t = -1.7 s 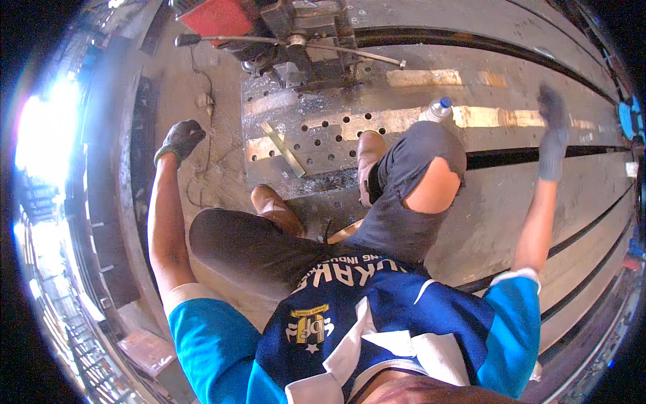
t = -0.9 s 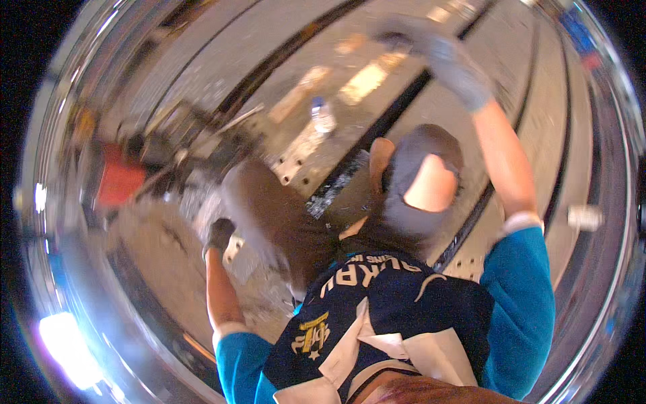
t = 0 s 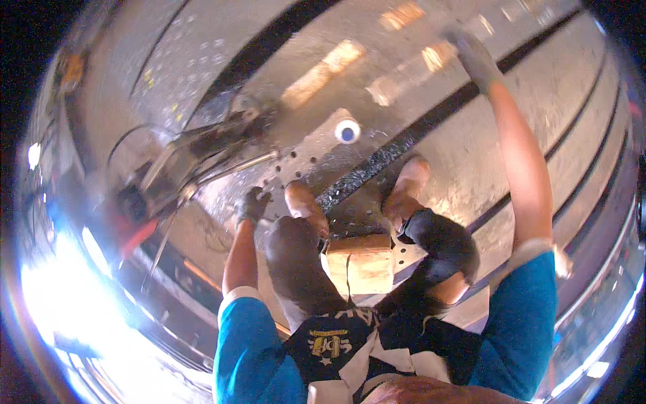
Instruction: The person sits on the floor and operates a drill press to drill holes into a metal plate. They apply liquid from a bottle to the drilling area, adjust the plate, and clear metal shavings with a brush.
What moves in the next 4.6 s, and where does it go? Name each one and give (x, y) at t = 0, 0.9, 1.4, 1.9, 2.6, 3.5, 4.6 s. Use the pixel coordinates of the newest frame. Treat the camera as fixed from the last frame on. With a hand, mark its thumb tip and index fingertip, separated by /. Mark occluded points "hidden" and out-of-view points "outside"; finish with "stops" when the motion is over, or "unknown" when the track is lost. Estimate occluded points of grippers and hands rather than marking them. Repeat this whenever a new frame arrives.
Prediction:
left hand: (269, 194)/(261, 190) (290, 314)/(279, 306) (296, 320)/(283, 309) (288, 298)/(285, 292) (432, 332)/(419, 328) (568, 237)/(565, 231) (608, 196)/(605, 191)
right hand: (452, 33)/(443, 30) (558, 247)/(539, 243) (579, 192)/(560, 193) (571, 76)/(551, 92) outside (261, 282)/(282, 267) (370, 121)/(372, 123)

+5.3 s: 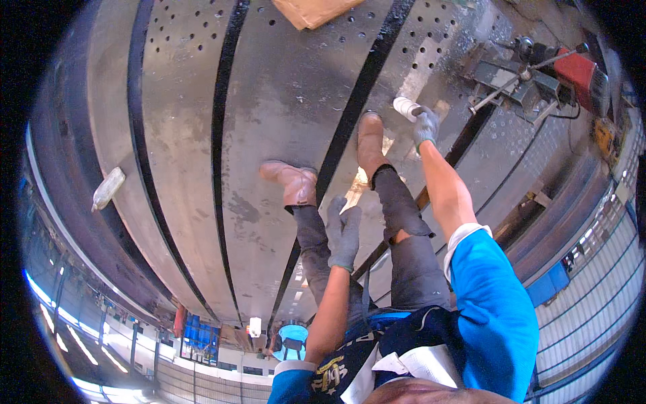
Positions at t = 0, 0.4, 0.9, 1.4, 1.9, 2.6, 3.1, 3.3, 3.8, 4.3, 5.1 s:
small clear plastic bottle: (407, 108) (361, 136) (158, 354) (150, 360) (116, 351) (112, 314) (117, 299) (117, 290) (118, 263) (144, 256) (135, 230)
blue bottle cap: hidden hidden hidden hidden hidden (108, 337) (112, 313) (114, 295) (123, 259) (133, 230) (140, 200)
left hand: (354, 209)/(338, 199) (330, 222)/(295, 198) (167, 337)/(139, 325) (142, 345)/(138, 342) (102, 322)/(113, 327) (106, 306)/(113, 307) (114, 293)/(115, 290) (115, 283)/(116, 281) (117, 254)/(119, 256) (142, 245)/(150, 251) (135, 213)/(139, 223)
right hand: (415, 111)/(411, 108) (377, 166)/(378, 156) (169, 399)/(159, 382) (138, 378)/(142, 369) (117, 370)/(121, 367) (107, 332)/(111, 327) (110, 307)/(113, 304) (110, 293)/(113, 293) (112, 272)/(114, 270) (133, 226)/(134, 222) (97, 220)/(96, 223)

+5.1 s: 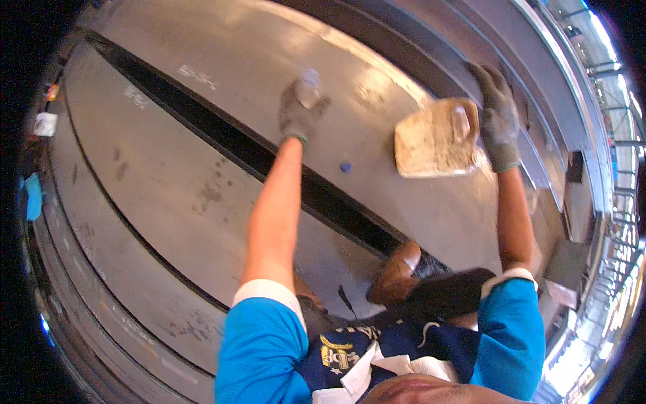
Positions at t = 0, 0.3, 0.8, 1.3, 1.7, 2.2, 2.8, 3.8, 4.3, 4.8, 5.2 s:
small clear plastic bottle: (308, 91) (316, 96) (303, 100) (298, 109) stops
stained white plastic jerry can: (437, 139) (440, 141) (427, 106) (398, 88) (395, 106) (378, 95) (424, 99) (419, 89) (418, 79) (415, 60) (417, 57)
left hand: (330, 102)/(299, 80) (330, 109)/(301, 85) (319, 112)/(292, 88) (310, 91)/(268, 71) (433, 75)/(442, 43) (420, 77)/(421, 56) (426, 72)/(430, 48) (395, 70)/(388, 44) (383, 63)/(379, 37) (359, 42)/(351, 19) (352, 44)/(343, 20)
right hand: (471, 100)/(467, 75) (481, 113)/(475, 95) (467, 101)/(466, 90) (433, 77)/(435, 67) (409, 84)/(409, 57) (414, 91)/(435, 62) (470, 115)/(463, 114) (434, 125)/(445, 109) (441, 120)/(453, 99) (446, 94)/(460, 77) (473, 84)/(470, 71)

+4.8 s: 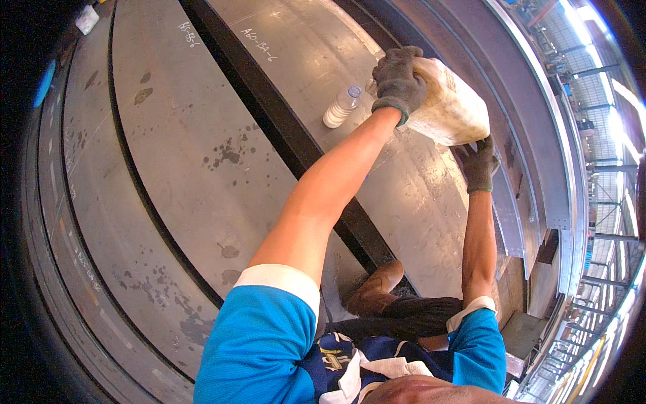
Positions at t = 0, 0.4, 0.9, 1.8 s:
left hand: (416, 73)/(419, 53) (412, 72)/(414, 52) (409, 71)/(410, 50) (410, 68)/(407, 47)
right hand: (463, 137)/(476, 128) (486, 135)/(485, 125) (499, 133)/(494, 123) (507, 130)/(502, 120)

